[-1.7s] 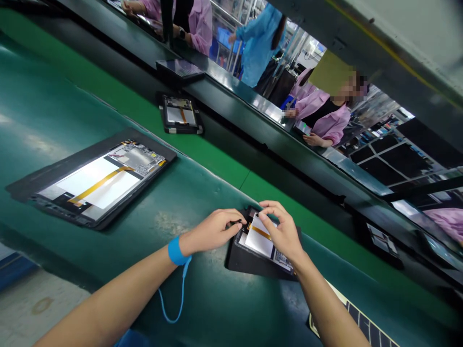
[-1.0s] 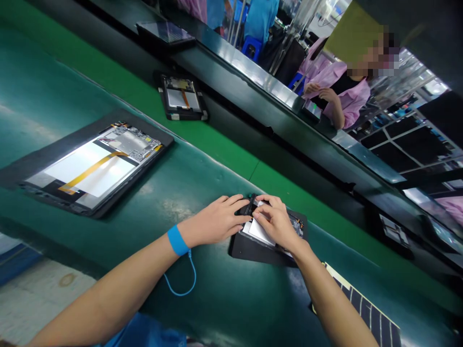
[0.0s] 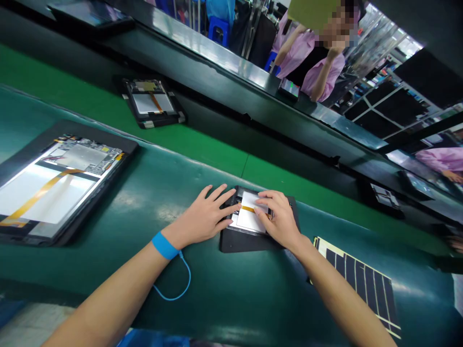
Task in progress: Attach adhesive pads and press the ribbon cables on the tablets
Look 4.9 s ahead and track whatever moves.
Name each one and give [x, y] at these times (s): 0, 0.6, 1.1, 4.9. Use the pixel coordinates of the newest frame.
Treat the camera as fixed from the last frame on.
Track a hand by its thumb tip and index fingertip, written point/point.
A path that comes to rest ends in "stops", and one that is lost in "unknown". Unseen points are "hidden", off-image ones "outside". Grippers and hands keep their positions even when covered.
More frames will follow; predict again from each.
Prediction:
open tablet on black foam mat: [259, 218] [272, 204] [351, 186] [351, 186]
left hand: [231, 219]/[243, 206] [225, 205]/[230, 190] [221, 200]/[226, 187] unknown
right hand: [258, 209]/[254, 204] [252, 226]/[250, 206] [272, 196]/[270, 184] [289, 188]/[299, 178]

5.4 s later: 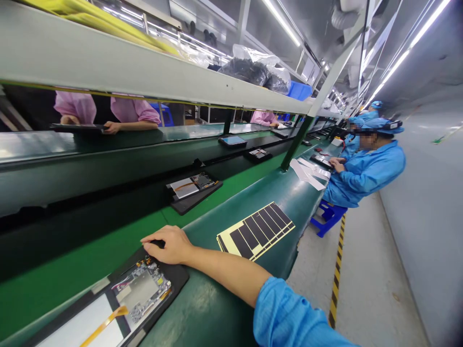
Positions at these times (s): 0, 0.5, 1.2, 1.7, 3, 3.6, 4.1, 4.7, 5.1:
open tablet on black foam mat: [112, 313] [117, 336] [124, 336] [123, 336] [117, 344] outside outside outside outside
right hand: [143, 247]/[140, 244] [159, 246]/[160, 251] outside outside outside outside outside outside outside

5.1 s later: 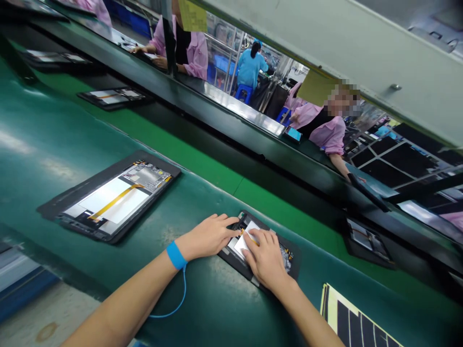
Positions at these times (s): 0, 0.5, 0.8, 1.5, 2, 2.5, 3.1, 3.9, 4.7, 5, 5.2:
open tablet on black foam mat: [257, 252] [257, 252] [257, 254] [258, 249] [262, 256] [262, 255] [259, 255] [258, 264] stops
small black adhesive pad: hidden hidden hidden hidden hidden hidden [241, 231] [237, 224] [244, 230] [244, 243] [238, 250]
small black adhesive pad: hidden hidden hidden hidden hidden hidden hidden [235, 218] [228, 210] hidden hidden
left hand: [231, 236]/[243, 234] [228, 235]/[245, 234] [230, 231]/[246, 225] [232, 230]/[237, 230] [234, 240]/[240, 241] [234, 239]/[240, 239] [243, 248]/[253, 238] [221, 224]/[252, 215] [228, 220]/[245, 204] [228, 232]/[235, 233] [226, 243]/[232, 244]
right hand: [245, 249]/[242, 235] [246, 248]/[243, 235] [254, 240]/[252, 232] [244, 245]/[248, 224] [248, 267]/[248, 238] [247, 266]/[248, 236] [255, 240]/[250, 231] [239, 225]/[236, 220] [247, 225]/[247, 232] [249, 245]/[251, 252] [244, 253]/[245, 258]

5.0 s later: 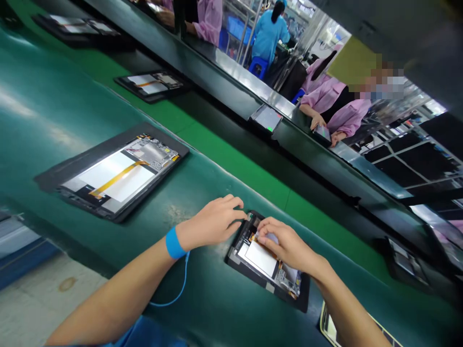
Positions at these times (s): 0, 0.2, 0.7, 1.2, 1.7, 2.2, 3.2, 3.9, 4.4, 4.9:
open tablet on black foam mat: [268, 259] [266, 257] [266, 257] [269, 255] [270, 253] [271, 251] [335, 201] stops
open tablet on black foam mat: [119, 174] [119, 174] [119, 174] [119, 174] [119, 174] [119, 174] [119, 174] [119, 174] [125, 170] [172, 202]
left hand: [239, 222]/[245, 223] [236, 231]/[242, 233] [235, 243]/[246, 243] [234, 245]/[250, 241] [235, 245]/[251, 241] [233, 246]/[253, 235] [238, 221]/[242, 210] [236, 222]/[241, 208] [141, 144]/[117, 136] [189, 180]/[179, 165]
right hand: [260, 237]/[262, 244] [253, 244]/[255, 249] [254, 235]/[253, 241] [254, 233]/[253, 239] [261, 220]/[256, 214] [276, 224]/[271, 218] [300, 213]/[301, 204] [299, 215]/[296, 211] stops

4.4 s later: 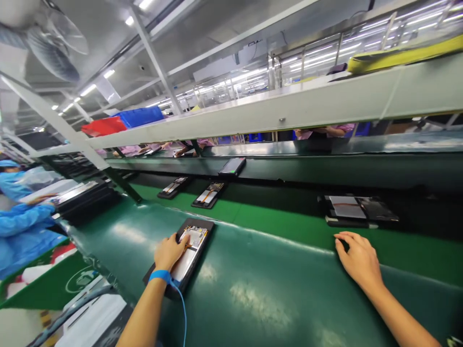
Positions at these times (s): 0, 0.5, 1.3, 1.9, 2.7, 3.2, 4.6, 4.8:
open tablet on black foam mat: [184, 254] [215, 270] [305, 310] [303, 305] stops
left hand: [188, 232]/[178, 233] [219, 246]/[212, 236] [256, 269]/[259, 272] [269, 289]/[270, 289] [261, 287]/[270, 290] [261, 291]/[273, 293] [259, 298]/[272, 294] [259, 300]/[272, 295]
right hand: [338, 241]/[335, 238] [338, 241]/[335, 239] [344, 236]/[341, 233] [283, 308]/[272, 300] [281, 310]/[275, 292] stops

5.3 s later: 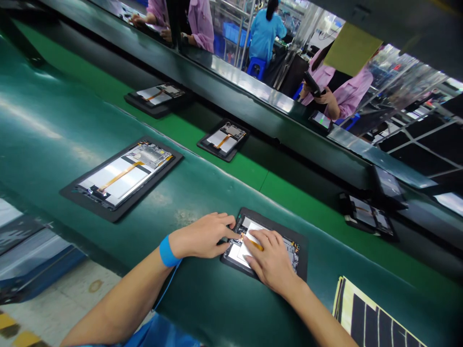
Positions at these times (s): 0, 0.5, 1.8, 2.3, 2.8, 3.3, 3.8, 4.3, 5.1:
small black adhesive pad: hidden hidden [247, 226] [246, 228] [245, 228] [247, 232] [244, 238] stops
left hand: [228, 243]/[241, 241] [224, 245]/[242, 239] [234, 247]/[249, 247] [233, 249]/[251, 245] [233, 250]/[249, 246] [242, 260]/[262, 241] [228, 219]/[240, 214] [224, 235]/[234, 240] [226, 247]/[244, 237]
right hand: [246, 254]/[242, 239] [245, 256]/[242, 239] [248, 231]/[248, 231] [249, 231]/[248, 233] [250, 228]/[247, 230] [254, 230]/[252, 234] [250, 237]/[250, 242] [246, 236]/[246, 241] [250, 231]/[251, 228]

